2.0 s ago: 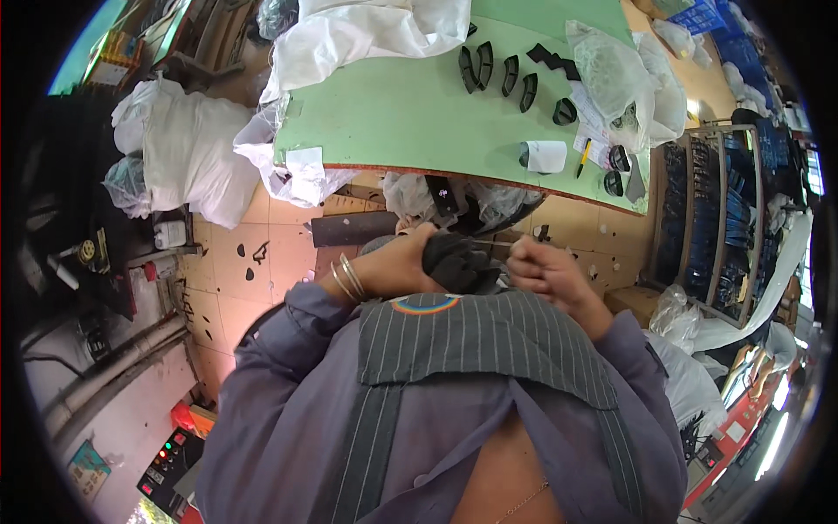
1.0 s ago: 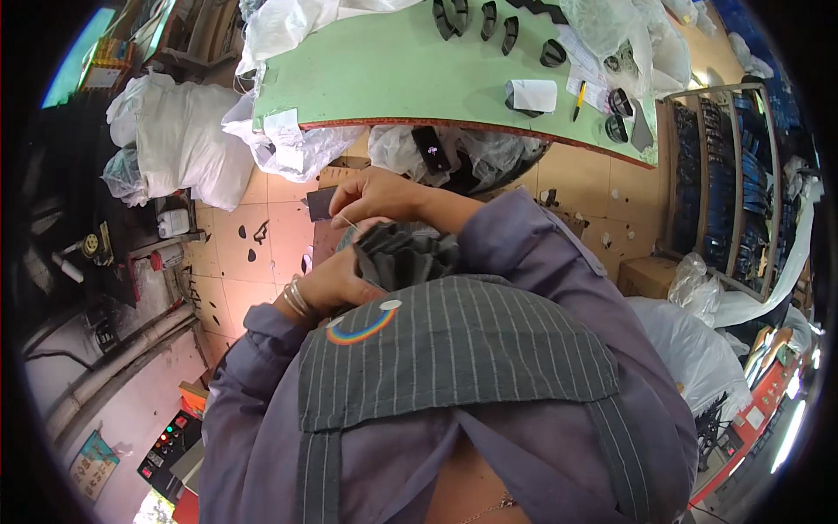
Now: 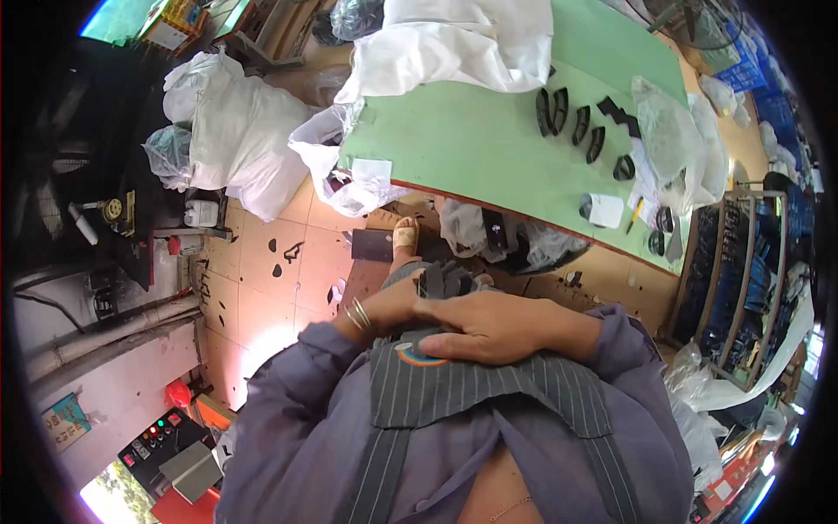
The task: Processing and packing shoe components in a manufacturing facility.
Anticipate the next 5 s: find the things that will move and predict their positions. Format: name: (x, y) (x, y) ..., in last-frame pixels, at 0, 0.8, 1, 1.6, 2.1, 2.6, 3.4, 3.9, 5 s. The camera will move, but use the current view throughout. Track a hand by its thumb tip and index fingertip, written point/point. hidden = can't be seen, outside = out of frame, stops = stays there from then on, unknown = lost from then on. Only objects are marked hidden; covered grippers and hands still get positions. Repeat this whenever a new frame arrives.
bundle of dark shoe pieces: (445, 280) (313, 247) (305, 229) (354, 147) (328, 140) (404, 51) (441, 74) (466, 91) (439, 444)
thin rubber band: (421, 291) (315, 244) (309, 225) (356, 141) (329, 151) (402, 54) hidden hidden hidden
large white woven sack: (452, 46) (452, 46) (422, 32) (457, 44) stops
clear plastic bag: hidden (327, 88) (327, 88) (327, 88) (327, 88) (327, 88) (335, 92) (334, 95) (418, 377)
left hand: (450, 313)/(458, 284) (299, 248)/(327, 240) (293, 226)/(315, 214) (352, 145)/(362, 141) (286, 141)/(312, 130) (317, 79)/(317, 75) (350, 103)/(343, 104) (329, 105)/(327, 101) (367, 324)/(362, 327)
right hand: (424, 342)/(410, 307) (323, 128)/(317, 117) (388, 73)/(381, 69) (399, 161)/(409, 146) (325, 169)/(335, 141) (396, 61)/(411, 52) (474, 116)/(487, 113) (454, 105)/(465, 99) (425, 449)/(453, 424)

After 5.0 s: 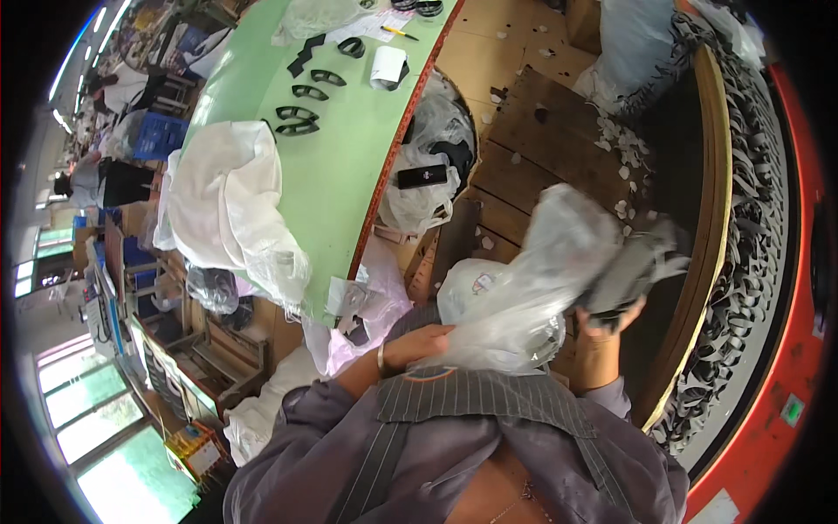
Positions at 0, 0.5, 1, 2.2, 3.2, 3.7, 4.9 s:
bundle of dark shoe pieces: (631, 272) (651, 168) (280, 277) (302, 109) outside (455, 96) (359, 207)
thin rubber band: hidden hidden (267, 272) (327, 106) hidden hidden hidden
large white woven sack: (233, 203) (233, 203) (223, 201) (246, 188) (250, 198) stops
clear plastic bag: (530, 288) (507, 246) (379, 273) (316, 173) (427, 72) (495, 116) (353, 160)
left hand: (447, 338)/(467, 340) (432, 298)/(424, 279) (373, 315)/(373, 305) (268, 180)/(267, 183) (357, 43)/(372, 41) (435, 77)/(446, 76) (366, 152)/(375, 141)
right hand: (634, 292)/(609, 249) (666, 189)/(658, 163) (279, 275)/(279, 254) (324, 127)/(325, 109) (456, 44)/(437, 11) (523, 95)/(477, 83) outside

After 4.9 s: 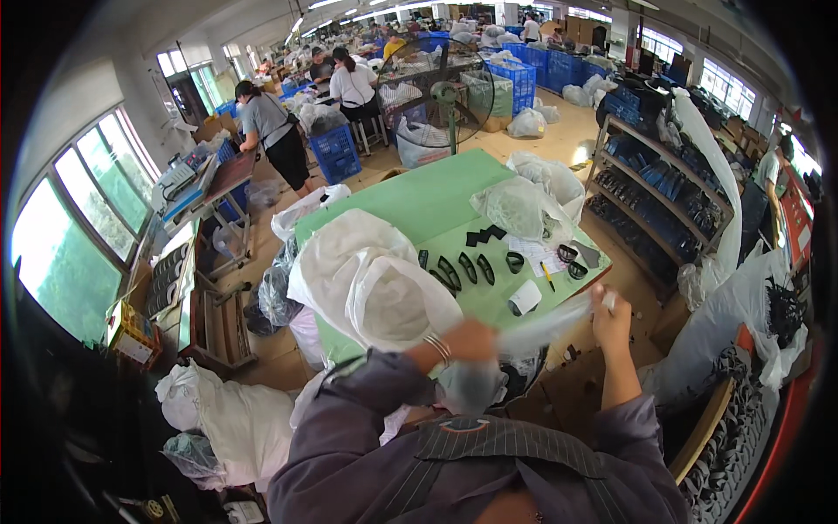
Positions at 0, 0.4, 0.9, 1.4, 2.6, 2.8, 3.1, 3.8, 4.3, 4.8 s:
bundle of dark shoe pieces: (471, 385) (483, 364) (460, 376) hidden (450, 307) stops
clear plastic bag: (491, 364) (488, 349) (466, 353) (442, 346) (444, 303) stops
white label backing sheet: (525, 297) (525, 297) (525, 297) (525, 297) (515, 297) (510, 285) (509, 293) (508, 288) stops
left hand: (491, 359)/(497, 354) (504, 302)/(500, 297) (462, 336)/(465, 321) (437, 357)/(438, 348) (501, 302)/(500, 298) (518, 297)/(517, 293) (514, 302)/(512, 295) stops
right hand: (583, 293)/(584, 302) (544, 307)/(541, 321) (465, 345)/(472, 335) (441, 369)/(446, 360) (518, 275)/(520, 277) (527, 275)/(524, 279) (531, 307)/(535, 300) stops

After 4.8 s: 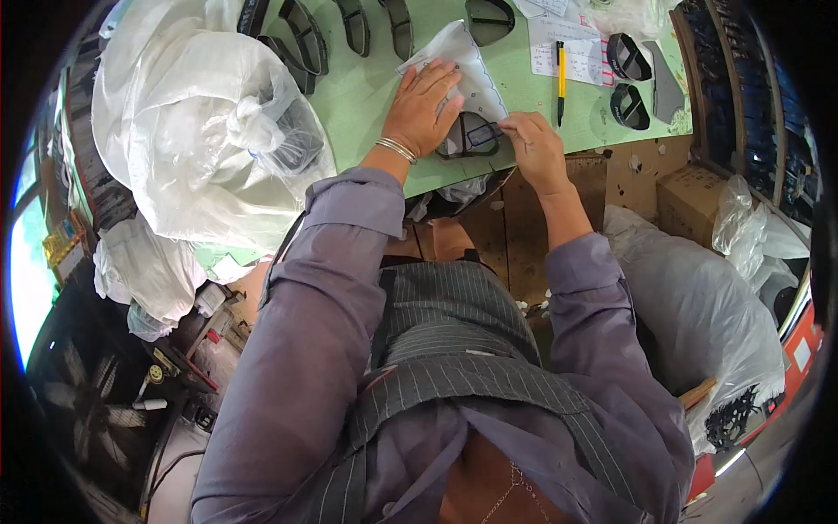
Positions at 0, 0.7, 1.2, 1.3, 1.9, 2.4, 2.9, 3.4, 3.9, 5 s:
bundle of dark shoe pieces: (291, 134) (291, 134) (301, 122) (292, 103) (278, 119) (276, 127) (257, 146) (258, 141) (262, 136) (150, 283)
clear plastic bag: (275, 131) (275, 131) (301, 110) (302, 95) (275, 112) (273, 128) (253, 143) (253, 138) (259, 134) (150, 283)
white label backing sheet: (458, 72) (468, 77) (433, 82) (433, 82) (433, 82) (433, 82) (433, 82) (433, 82) (433, 82) hidden
small blue-bordered sticker: (499, 128) (545, 126) (267, 210) (225, 205) (267, 137) (272, 118) (265, 142) (274, 128) (287, 118) hidden
left hand: (459, 101)/(458, 77) (474, 108)/(463, 73) (270, 141)/(255, 149) (285, 134)/(270, 137) (317, 129)/(290, 129) (316, 127)/(288, 128) (317, 128)/(289, 129) (316, 128)/(286, 128) (322, 125)/(290, 125) (245, 266)/(251, 268)
right hand: (508, 130)/(504, 123) (547, 125)/(557, 113) (292, 186)/(290, 176) (247, 190)/(246, 177) (295, 124)/(291, 110) (293, 100)/(296, 67) (279, 109)/(289, 91) (301, 119)/(303, 97) (302, 95)/(316, 37) (160, 286)/(150, 269)

